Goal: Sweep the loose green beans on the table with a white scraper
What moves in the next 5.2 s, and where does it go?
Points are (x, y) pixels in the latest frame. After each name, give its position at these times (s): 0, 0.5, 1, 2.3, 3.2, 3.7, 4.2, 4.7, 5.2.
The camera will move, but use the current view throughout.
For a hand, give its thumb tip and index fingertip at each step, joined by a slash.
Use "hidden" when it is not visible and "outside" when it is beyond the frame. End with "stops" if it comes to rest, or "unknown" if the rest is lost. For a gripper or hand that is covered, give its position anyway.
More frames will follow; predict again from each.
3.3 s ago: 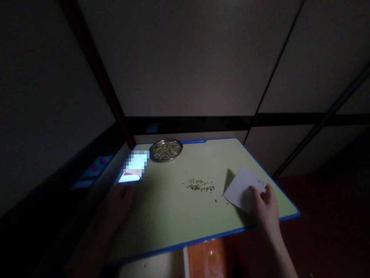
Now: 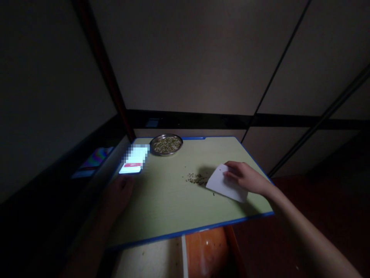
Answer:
white plastic scraper: (228, 183) (239, 185) (240, 188) (222, 199) (218, 204) (225, 197) (244, 193) (229, 204) (209, 202)
right hand: (226, 176)/(223, 176) (238, 176)/(234, 170) (237, 176)/(235, 172) (221, 188)/(219, 185) (215, 195)/(208, 191) (223, 188)/(220, 188) (244, 179)/(243, 177) (229, 188)/(229, 188) (211, 187)/(211, 186)

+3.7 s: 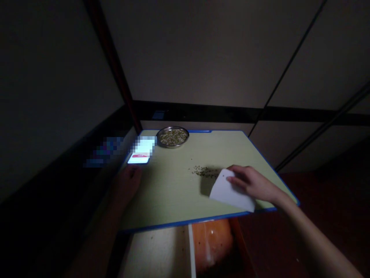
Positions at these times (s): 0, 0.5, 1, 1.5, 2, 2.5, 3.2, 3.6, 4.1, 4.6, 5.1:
white plastic scraper: (232, 190) (250, 187) (235, 197) (214, 194) (204, 188) (204, 181) (186, 185) (174, 196) (169, 207) (169, 208) (168, 214)
right hand: (230, 181)/(227, 181) (251, 173)/(250, 171) (235, 182)/(236, 181) (217, 180)/(217, 179) (204, 174)/(205, 173) (204, 167)/(204, 167) (183, 173)/(182, 171) (166, 187)/(166, 184) (158, 199)/(158, 195) (157, 202)/(158, 198) (159, 205)/(164, 200)

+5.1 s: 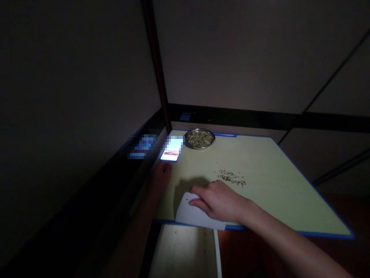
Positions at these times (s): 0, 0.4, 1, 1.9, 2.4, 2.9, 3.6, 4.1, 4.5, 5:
white plastic scraper: (200, 212) (205, 219) (265, 177) (245, 177) (265, 176) (257, 185) (257, 180) (248, 174) (247, 173) (248, 177)
loose green beans: (231, 178) (231, 178) (231, 178) (234, 173) (243, 175) (243, 175) (236, 174) (240, 173) (243, 174) (251, 174)
right hand: (193, 202)/(195, 197) (201, 208)/(204, 204) (267, 163)/(265, 162) (249, 165)/(249, 166) (272, 164)/(271, 164) (262, 170)/(261, 170) (262, 168)/(261, 169) (254, 162)/(254, 162) (254, 164)/(254, 163) (255, 166)/(255, 165)

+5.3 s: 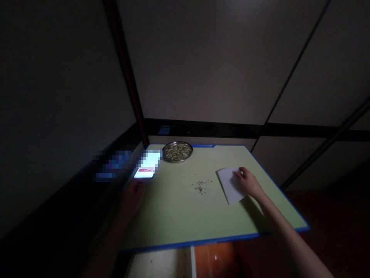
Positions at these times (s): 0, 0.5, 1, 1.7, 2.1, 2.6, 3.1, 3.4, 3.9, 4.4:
white plastic scraper: (233, 185) (229, 189) (227, 193) (245, 215) (245, 209) (220, 194) (215, 194) (211, 201) (201, 203) (220, 210)
right hand: (236, 172)/(236, 172) (227, 175)/(225, 176) (223, 181)/(223, 181) (241, 196)/(239, 196) (241, 191)/(240, 190) (217, 182)/(220, 183) (210, 184)/(210, 184) (207, 189)/(209, 189) (201, 187)/(203, 187) (218, 191)/(218, 192)

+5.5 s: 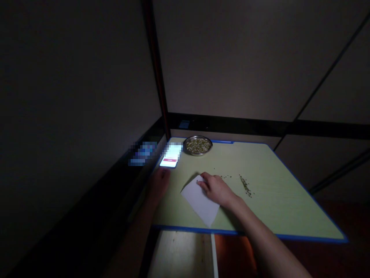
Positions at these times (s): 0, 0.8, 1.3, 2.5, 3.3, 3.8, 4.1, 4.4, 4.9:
white plastic scraper: (202, 199) (188, 209) (187, 212) (285, 201) (258, 184) (241, 182) (251, 182) (269, 175) (258, 170)
loose green beans: (238, 183) (238, 183) (238, 183) (238, 183) (238, 183) (231, 180) (245, 179) stops
right hand: (199, 183)/(200, 182) (176, 198)/(179, 193) (176, 199)/(178, 194) (300, 205)/(298, 202) (265, 178)/(263, 173) (251, 174)/(249, 169) (259, 174)/(257, 171) (274, 166)/(272, 167) (266, 170)/(258, 168)

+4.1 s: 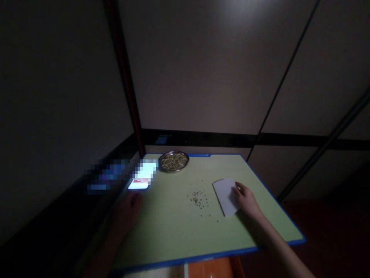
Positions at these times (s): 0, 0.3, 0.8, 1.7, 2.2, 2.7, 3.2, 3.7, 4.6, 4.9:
white plastic scraper: (228, 196) (242, 186) (232, 183) (240, 188) (245, 208) (242, 216) (233, 214) (219, 209) (230, 212) (235, 217)
loose green beans: (199, 200) (199, 200) (199, 200) (199, 200) (199, 200) (207, 199) (204, 199) (199, 197) (204, 198) (204, 198)
right hand: (234, 187)/(233, 183) (246, 178)/(245, 178) (238, 182)/(233, 181) (237, 180)/(242, 181) (239, 195)/(245, 198) (235, 202)/(242, 206) (229, 199)/(237, 204) (215, 195)/(222, 199) (225, 200)/(233, 203) (230, 204)/(238, 208)

